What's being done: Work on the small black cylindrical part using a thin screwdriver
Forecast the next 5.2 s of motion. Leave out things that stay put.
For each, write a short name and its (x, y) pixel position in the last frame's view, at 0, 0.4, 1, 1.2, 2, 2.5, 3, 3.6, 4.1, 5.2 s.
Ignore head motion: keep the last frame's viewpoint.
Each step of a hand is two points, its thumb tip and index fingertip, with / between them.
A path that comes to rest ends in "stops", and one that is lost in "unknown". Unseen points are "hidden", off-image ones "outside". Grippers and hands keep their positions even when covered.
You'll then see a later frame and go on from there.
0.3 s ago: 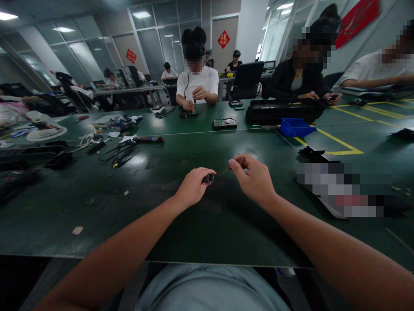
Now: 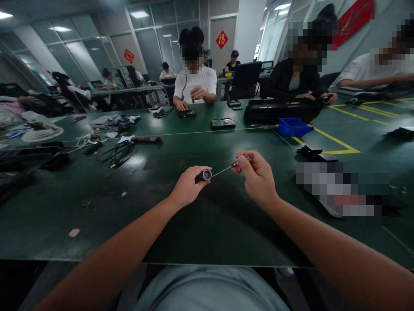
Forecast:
thin red-handled screwdriver: (232, 166) (228, 167) (226, 169) (226, 169) (224, 172) (224, 173) (224, 171) (224, 170) (223, 168) (226, 166)
right hand: (239, 157)/(235, 158) (232, 161)/(230, 161) (225, 165)/(234, 172) (228, 167)/(228, 165) (228, 165)/(223, 170) (228, 165)/(223, 173) (226, 168)/(224, 164) (228, 166)/(224, 168) (227, 163)/(223, 165) (232, 157)/(227, 162)

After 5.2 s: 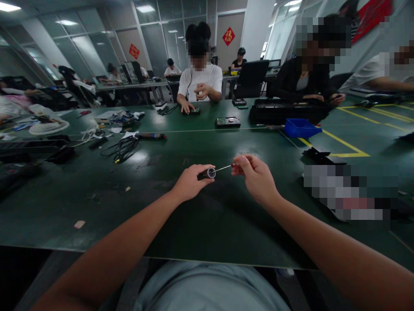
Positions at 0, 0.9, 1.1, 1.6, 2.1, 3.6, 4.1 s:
thin red-handled screwdriver: (232, 165) (229, 170) (229, 170) (228, 171) (229, 173) (231, 168) (231, 170)
right hand: (238, 156)/(233, 161) (231, 165)/(227, 166) (232, 167)/(227, 166) (232, 165)/(226, 168) (232, 167)/(226, 169) (233, 161)/(235, 167) (231, 167)/(231, 168)

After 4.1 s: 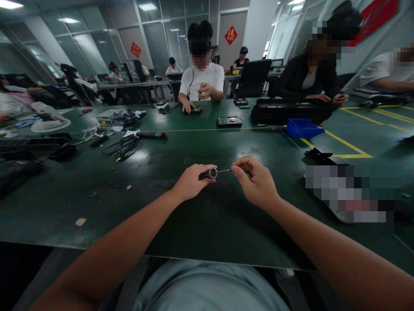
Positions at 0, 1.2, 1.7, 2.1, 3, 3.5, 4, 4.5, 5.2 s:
thin red-handled screwdriver: (232, 169) (231, 169) (230, 167) (236, 165) (233, 168) (232, 167) (231, 170) (233, 167) (240, 161)
right hand: (233, 167)/(232, 168) (234, 165)/(230, 169) (235, 163)/(232, 165) (245, 150)/(243, 158) (237, 161)/(235, 164) (237, 161)/(234, 163) (233, 164)/(231, 167) (236, 162)/(233, 164) (244, 156)/(242, 157)

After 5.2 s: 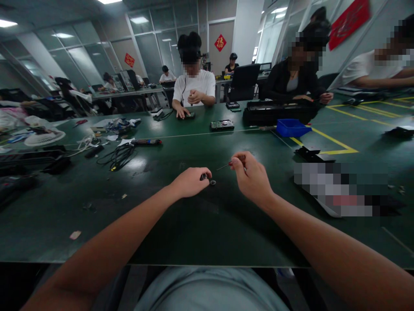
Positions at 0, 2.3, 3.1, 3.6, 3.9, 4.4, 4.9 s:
small black cylindrical part: hidden hidden hidden hidden hidden (119, 168) (206, 175)
right hand: (233, 159)/(232, 160) (228, 162)/(226, 164) (227, 163)/(225, 165) stops

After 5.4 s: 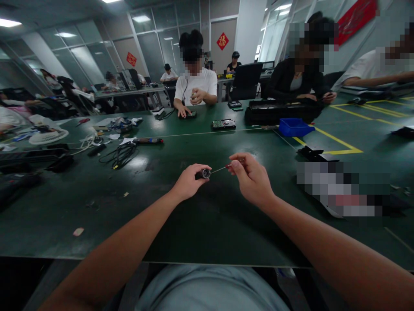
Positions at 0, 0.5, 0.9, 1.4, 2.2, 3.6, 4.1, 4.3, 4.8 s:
thin red-handled screwdriver: (228, 166) (225, 167) (223, 171) stops
right hand: (232, 162)/(228, 160) (229, 163)/(227, 163) (223, 168)/(230, 173) (226, 169)/(223, 174) (227, 167)/(225, 165) (230, 163)/(228, 166) (227, 165)/(226, 168) stops

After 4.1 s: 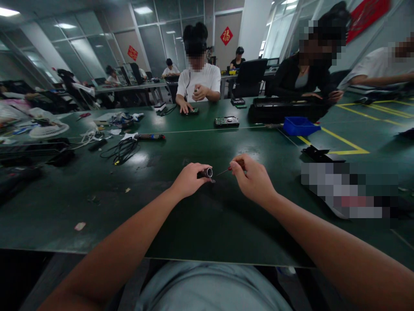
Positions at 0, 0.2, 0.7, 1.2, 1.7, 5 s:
small black cylindrical part: (206, 173) (205, 170) (203, 173) (208, 183) (205, 174) hidden
left hand: (209, 179)/(212, 170) (209, 176)/(210, 168) (210, 176)/(210, 173) (213, 189)/(215, 180) (210, 176)/(210, 172) unknown

